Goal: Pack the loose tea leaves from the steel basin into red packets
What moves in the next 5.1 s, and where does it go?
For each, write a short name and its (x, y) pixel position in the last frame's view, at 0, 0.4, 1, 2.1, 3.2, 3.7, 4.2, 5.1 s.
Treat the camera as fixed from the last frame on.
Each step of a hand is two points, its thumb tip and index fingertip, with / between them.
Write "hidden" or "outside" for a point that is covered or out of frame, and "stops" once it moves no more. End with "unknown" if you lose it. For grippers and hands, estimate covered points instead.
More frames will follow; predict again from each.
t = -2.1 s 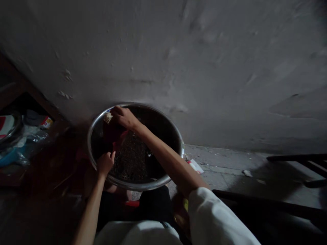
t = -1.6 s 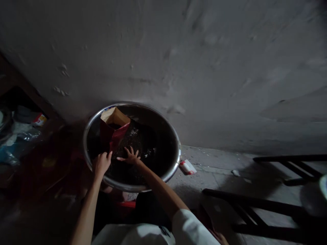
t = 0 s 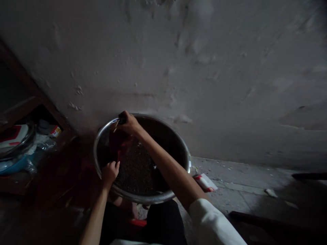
handful of dark tea leaves: hidden hidden hidden hidden hidden (137, 180) (137, 161) (137, 114)

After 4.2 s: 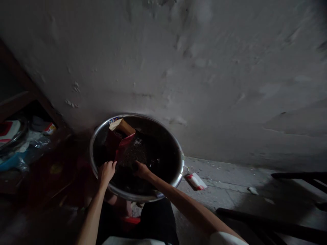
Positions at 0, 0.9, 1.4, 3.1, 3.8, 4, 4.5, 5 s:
red tea packet with gold emblem: (120, 140) (120, 140) (120, 140) (121, 141) (138, 167) (141, 175) (143, 183) (145, 180)
handful of dark tea leaves: (133, 160) (134, 114) (124, 112) hidden hidden hidden hidden hidden
left hand: (116, 162)/(114, 167) (115, 162)/(112, 167) (114, 162)/(112, 167) (118, 162)/(114, 162) (110, 159)/(112, 159) (105, 162)/(109, 161) (125, 194)/(121, 180) (118, 190)/(120, 193)

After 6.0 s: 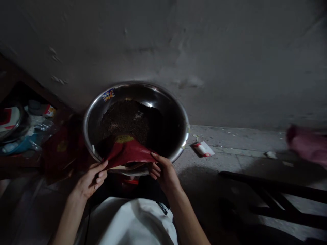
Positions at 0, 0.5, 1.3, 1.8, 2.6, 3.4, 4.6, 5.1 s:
red tea packet with gold emblem: (127, 152) (120, 150) (118, 154) (120, 153) (122, 151) (125, 169) (120, 166) (125, 166)
red tea packet with gold emblem: (308, 145) (308, 145) (308, 145) (308, 145) hidden (111, 104) (49, 164) (51, 163)
left hand: (110, 163)/(101, 172) (96, 153)/(97, 159) (99, 158)/(104, 160) unknown
right hand: (152, 153)/(158, 166) (141, 147)/(145, 164) (138, 148)/(139, 157) (156, 74)/(159, 78) unknown

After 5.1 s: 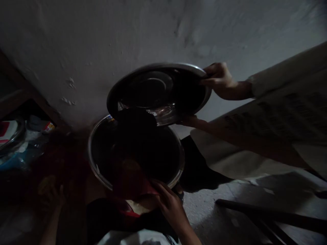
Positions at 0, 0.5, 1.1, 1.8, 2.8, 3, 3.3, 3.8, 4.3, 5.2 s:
red tea packet with gold emblem: (134, 186) (132, 188) (140, 187) (141, 182) (133, 173) (134, 171) (132, 167) (132, 168) (131, 165) (131, 168)
right hand: (156, 194)/(149, 181) (155, 192)/(143, 175) (166, 193)/(155, 180) (137, 197)/(131, 184) (143, 187)/(144, 174) (149, 179)/(151, 166) (144, 166)/(142, 169) (145, 174)/(143, 171) (136, 169)/(129, 167) (136, 171)/(130, 173)

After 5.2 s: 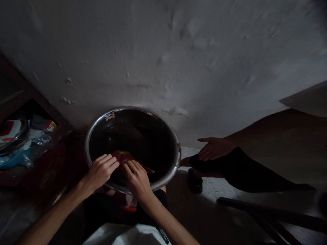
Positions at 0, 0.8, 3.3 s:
red tea packet with gold emblem: (51, 176) (51, 176) (66, 158)
left hand: (110, 165)/(117, 168) (116, 161)/(123, 164) (53, 184)/(57, 184)
right hand: (127, 168)/(122, 169) (138, 164)/(134, 168) (97, 166)/(110, 140)

